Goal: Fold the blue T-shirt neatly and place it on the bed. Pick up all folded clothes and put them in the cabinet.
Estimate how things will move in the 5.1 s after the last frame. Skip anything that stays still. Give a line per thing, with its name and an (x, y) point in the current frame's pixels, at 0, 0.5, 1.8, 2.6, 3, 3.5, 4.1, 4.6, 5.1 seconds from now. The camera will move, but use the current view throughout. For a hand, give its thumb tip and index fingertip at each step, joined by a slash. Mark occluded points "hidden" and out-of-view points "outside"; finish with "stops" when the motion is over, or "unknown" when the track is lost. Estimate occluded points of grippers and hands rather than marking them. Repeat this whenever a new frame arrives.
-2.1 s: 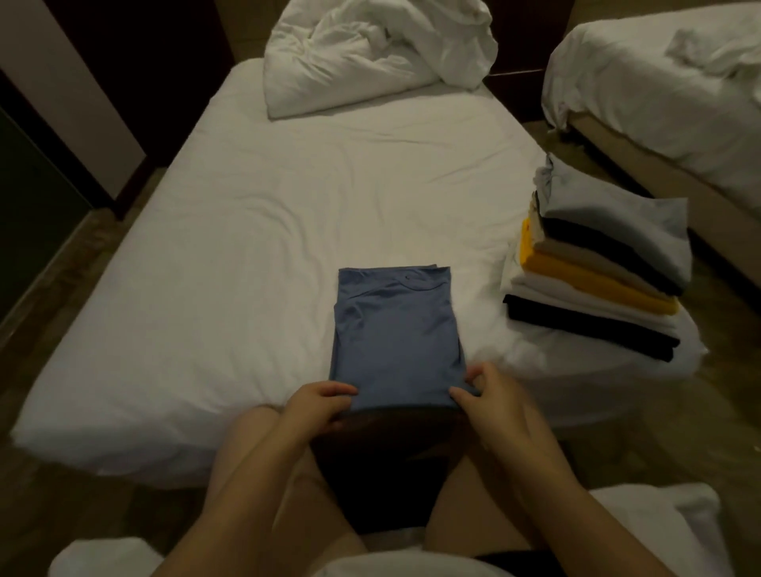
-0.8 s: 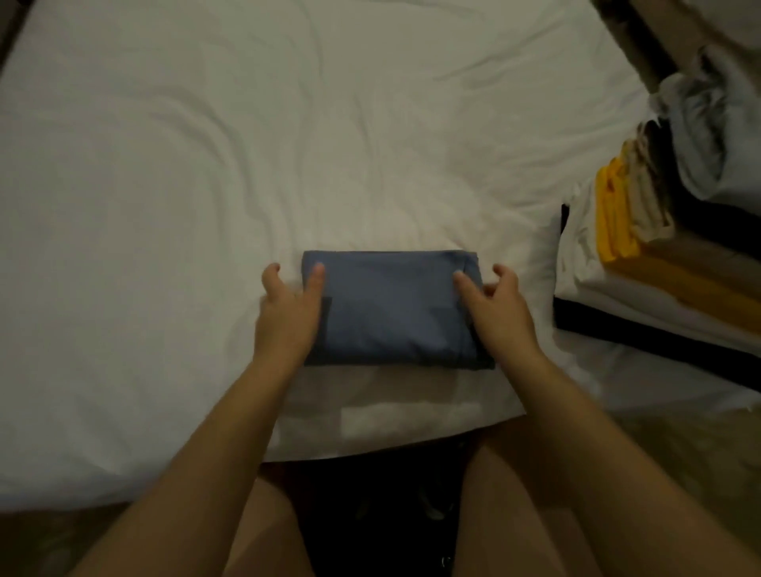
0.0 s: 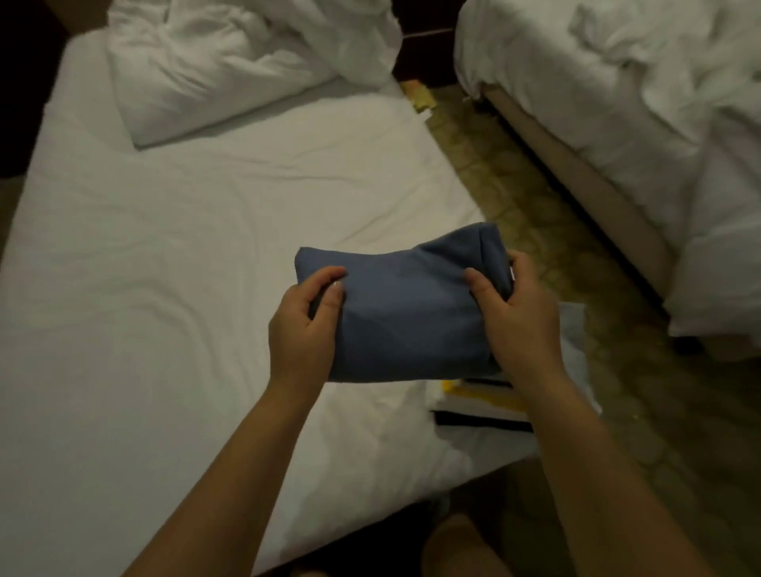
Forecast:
blue T-shirt: (408, 312) (564, 302) (536, 320) (529, 331) (519, 336) (499, 354) (475, 423) (486, 453) outside
stack of folded clothes: (499, 396) (499, 396) (499, 396) (499, 396) (499, 396) (502, 351) (473, 379) (471, 394) (539, 443)
left hand: (334, 281)/(344, 268) (519, 257)/(514, 251) (521, 278)/(509, 275) (518, 318)/(509, 335) (495, 329)/(482, 388) (479, 328)/(447, 344) (483, 388)/(457, 471) (495, 434)/(463, 460) (634, 491)/outside
right hand: (473, 268)/(486, 259) (627, 275)/(657, 249) (557, 321)/(554, 312) (514, 310)/(482, 306) (507, 314)/(491, 312) (498, 320)/(463, 312) (482, 346)/(462, 349) (534, 366)/(465, 390) (719, 463)/(573, 451)

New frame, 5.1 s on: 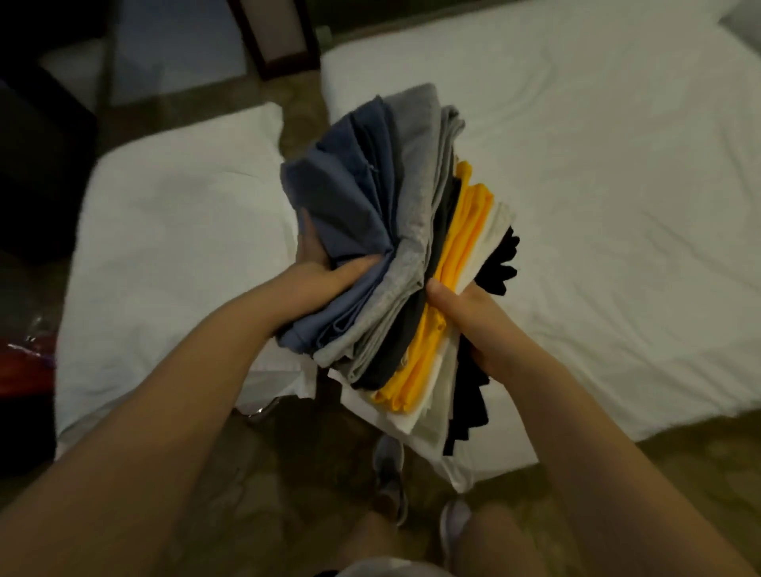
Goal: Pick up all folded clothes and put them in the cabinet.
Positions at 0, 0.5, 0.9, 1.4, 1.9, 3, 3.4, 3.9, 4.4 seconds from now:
blue T-shirt: (339, 214) outside outside outside outside outside outside outside outside
stack of folded clothes: (426, 268) (276, 285) (87, 336) outside outside outside outside outside (27, 180)
left hand: (390, 249)/(329, 213) (58, 513)/(64, 449) outside outside outside outside outside outside outside
right hand: (409, 285)/(419, 253) outside/(194, 337) outside outside outside outside outside outside outside

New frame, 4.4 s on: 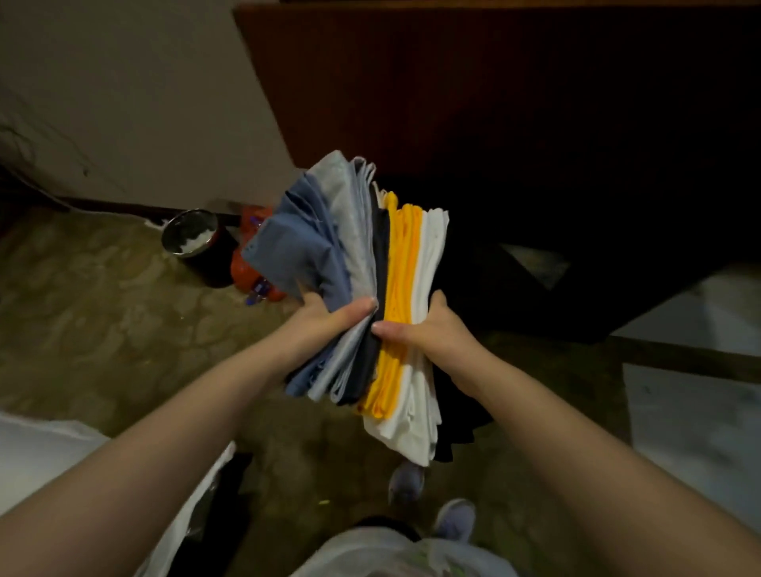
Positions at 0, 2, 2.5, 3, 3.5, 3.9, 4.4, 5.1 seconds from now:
blue T-shirt: (301, 262) outside outside outside outside outside outside outside
stack of folded clothes: (386, 303) outside outside outside outside outside outside outside
left hand: (381, 286)/(329, 275) outside outside outside outside outside outside outside
right hand: (367, 327)/(415, 287) outside outside outside outside outside outside outside

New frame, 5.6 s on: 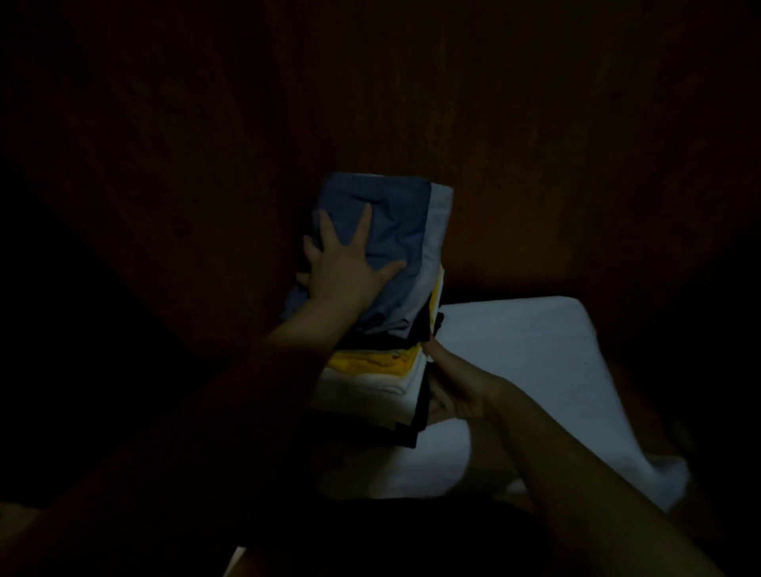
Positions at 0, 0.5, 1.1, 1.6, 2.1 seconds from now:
blue T-shirt: (369, 250) (357, 249) (352, 257) stops
left hand: (406, 258)/(366, 200) (396, 252)/(348, 200) (402, 269)/(361, 204) (397, 229)/(386, 189) (369, 208)/(359, 169)
right hand: (421, 324)/(388, 358) (416, 302)/(413, 312) (412, 280)/(397, 288) (371, 274)/(413, 226) (346, 284)/(377, 199)

